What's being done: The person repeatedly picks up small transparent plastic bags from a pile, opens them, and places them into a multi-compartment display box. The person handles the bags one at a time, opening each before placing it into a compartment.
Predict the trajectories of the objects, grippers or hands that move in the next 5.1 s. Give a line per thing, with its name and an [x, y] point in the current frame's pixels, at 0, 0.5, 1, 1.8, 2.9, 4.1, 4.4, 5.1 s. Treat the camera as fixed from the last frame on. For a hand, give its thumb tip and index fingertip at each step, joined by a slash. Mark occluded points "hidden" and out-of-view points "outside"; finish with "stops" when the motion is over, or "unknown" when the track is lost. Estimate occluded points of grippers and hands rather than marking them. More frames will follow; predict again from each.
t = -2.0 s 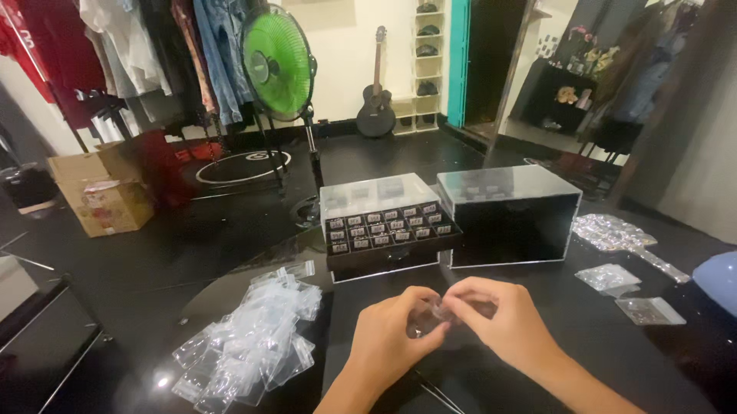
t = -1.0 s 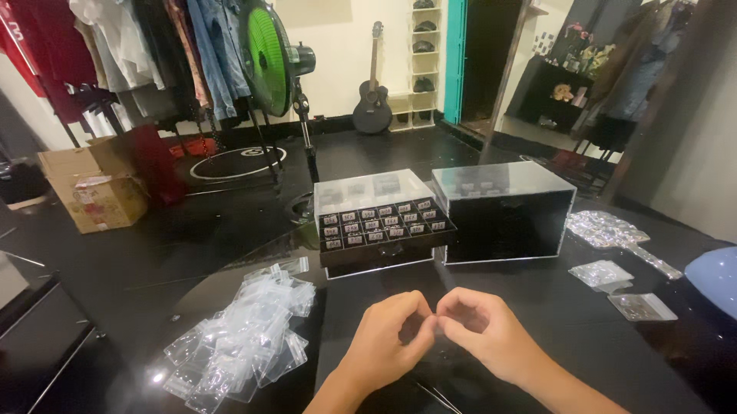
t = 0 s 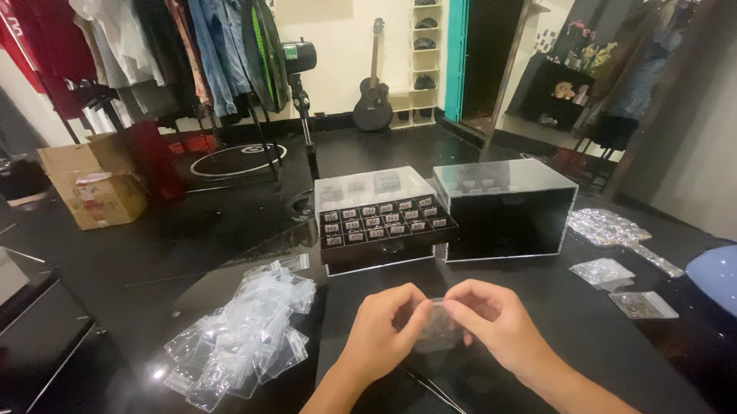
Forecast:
small clear zip bag: [436, 327] [436, 332] [436, 334] [438, 349] [641, 307] [657, 305] stops
small clear zip bag: hidden hidden hidden hidden hidden hidden [275, 282] [415, 290]
left hand: [428, 305]/[421, 323] [427, 310]/[426, 322] [428, 308]/[424, 327] [431, 316]/[412, 333] [423, 324]/[430, 316] [276, 292]/[275, 282] [278, 290]/[270, 268] [404, 292]/[412, 286]
right hand: [445, 304]/[442, 316] [438, 310]/[441, 317] [440, 309]/[437, 318] [439, 322]/[438, 333] [649, 302]/[648, 308] [452, 359]/[446, 355] [458, 354]/[445, 350] [441, 321]/[428, 315]

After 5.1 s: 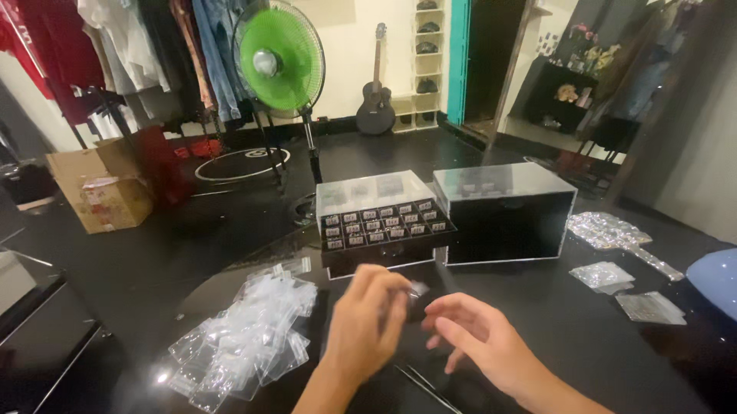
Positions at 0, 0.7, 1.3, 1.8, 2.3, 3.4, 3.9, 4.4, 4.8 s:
small clear zip bag: [411, 292] [442, 327] [439, 336] [438, 343] [433, 329] [426, 313] [418, 317] [416, 317] [411, 304]
left hand: [400, 294]/[408, 289] [438, 335]/[444, 316] [445, 329]/[440, 323] [442, 333]/[433, 336] [442, 333]/[439, 316] [432, 328]/[432, 301] [428, 330]/[422, 302] [426, 329]/[422, 307] [424, 316]/[413, 292]
right hand: [438, 323]/[426, 318] [445, 317]/[448, 331] [440, 325]/[439, 333] [447, 328]/[448, 334] [444, 323]/[460, 316] [445, 331]/[433, 320] [395, 219]/[396, 223] [396, 221]/[398, 228] [408, 221]/[411, 227]

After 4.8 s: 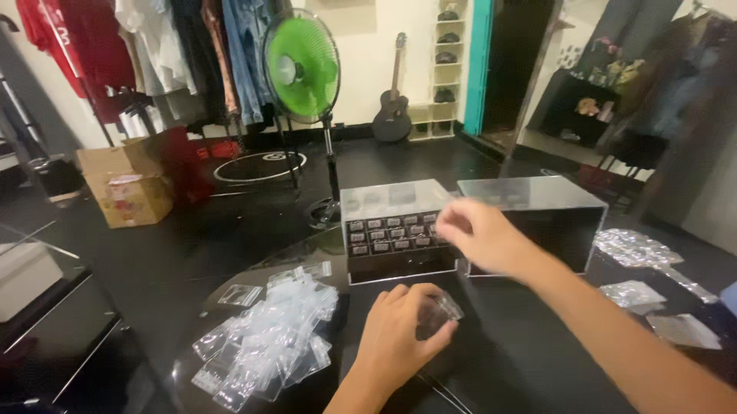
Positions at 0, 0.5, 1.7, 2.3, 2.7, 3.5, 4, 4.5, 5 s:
small clear zip bag: [439, 313] [461, 317] [470, 349] [469, 343] [468, 339] [463, 340] [471, 345] [489, 323] [687, 327]
left hand: [453, 326]/[441, 300] [459, 336]/[450, 309] [452, 328]/[445, 336] [449, 324]/[453, 326] [440, 322]/[443, 334] [442, 316]/[442, 324] [451, 323]/[451, 332] [451, 323]/[456, 316] [442, 326]/[447, 322]
right hand: [438, 229]/[440, 235] [468, 309]/[456, 318] [463, 330]/[464, 338] [463, 327]/[468, 337] [465, 322]/[467, 332] [469, 323]/[468, 332] [466, 323]/[461, 328] [486, 298]/[487, 311] [678, 314]/[684, 321]

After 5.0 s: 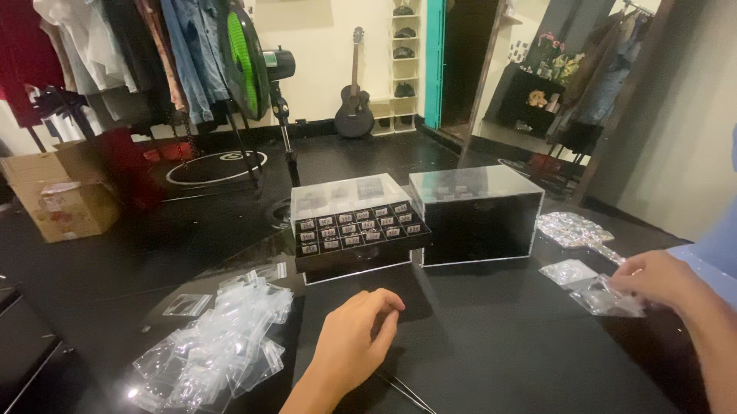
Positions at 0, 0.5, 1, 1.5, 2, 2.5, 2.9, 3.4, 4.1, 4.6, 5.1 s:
small clear zip bag: hidden hidden hidden [236, 265] [260, 290] [256, 299] [255, 300] [380, 295] [405, 335] [410, 327] [412, 322]
left hand: [394, 316]/[399, 312] [330, 279]/[323, 318] [252, 311]/[248, 291] [211, 272]/[219, 258] [254, 304]/[253, 282] [269, 302]/[259, 298] [239, 303]/[254, 301] [361, 306]/[376, 304] [404, 316]/[408, 327] [400, 331]/[424, 330] [421, 344]/[415, 302]
right hand: [607, 285]/[613, 292] [614, 267]/[617, 268] [488, 281]/[494, 295] [442, 320]/[447, 328] [447, 336]/[448, 341] [446, 337]/[450, 345] [441, 345]/[449, 355] [422, 308]/[416, 322] [415, 325]/[414, 332] [418, 323]/[430, 329] [421, 325]/[427, 324]

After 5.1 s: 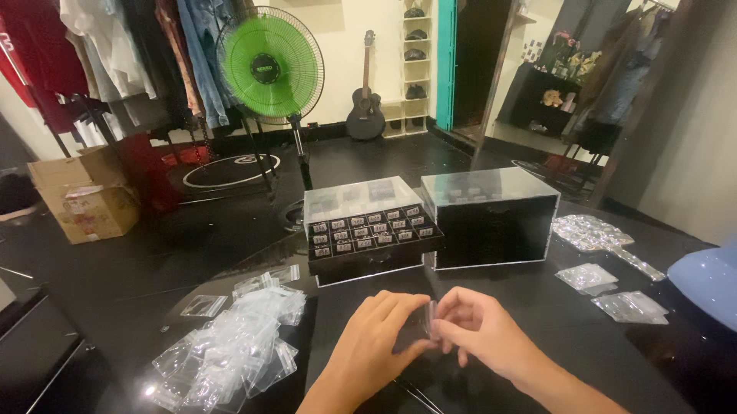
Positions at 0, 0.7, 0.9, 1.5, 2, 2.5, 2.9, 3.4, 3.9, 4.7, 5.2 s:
small clear zip bag: [423, 323] [429, 338] [434, 338] [406, 311] [397, 312] [395, 312] [394, 312] [391, 310] [384, 303] [415, 343] [418, 351]
left hand: [432, 345]/[426, 304] [446, 345]/[433, 332] [448, 346]/[436, 326] [418, 316]/[405, 301] [407, 315]/[398, 304] [408, 316]/[397, 303] [407, 317]/[397, 303] [404, 315]/[393, 301] [402, 306]/[383, 300] [405, 318]/[402, 320] [412, 332]/[406, 337]
right hand: [431, 326]/[438, 325] [429, 336]/[439, 339] [429, 332]/[446, 334] [440, 267]/[441, 271] [380, 229]/[379, 231] [385, 221]/[385, 225] [382, 229]/[382, 231] [382, 216]/[382, 222] [399, 260]/[399, 268] [425, 327]/[417, 330] [419, 332]/[421, 338]

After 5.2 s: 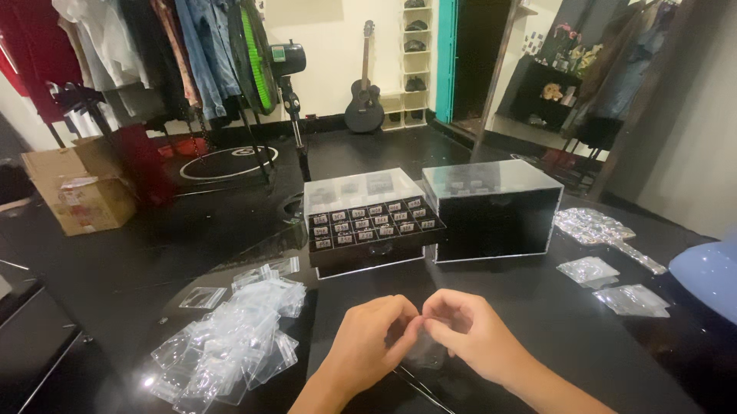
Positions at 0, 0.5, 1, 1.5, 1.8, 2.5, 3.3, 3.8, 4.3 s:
small clear zip bag: [424, 344] [421, 332] [417, 329] [421, 340] [419, 332] [421, 337] [629, 295] stops
left hand: [418, 325]/[411, 330] [412, 315]/[407, 319] [405, 314]/[401, 322] [414, 322]/[405, 335] [409, 310]/[408, 332] [414, 319]/[404, 336] [392, 308]/[393, 309] [389, 307]/[383, 319] [258, 304]/[251, 286]
right hand: [425, 324]/[427, 330] [427, 313]/[429, 321] [425, 311]/[426, 319] [421, 316]/[420, 326] [426, 308]/[425, 319] [423, 315]/[424, 325] [622, 270]/[634, 282] [617, 288]/[631, 276] [456, 324]/[464, 328]

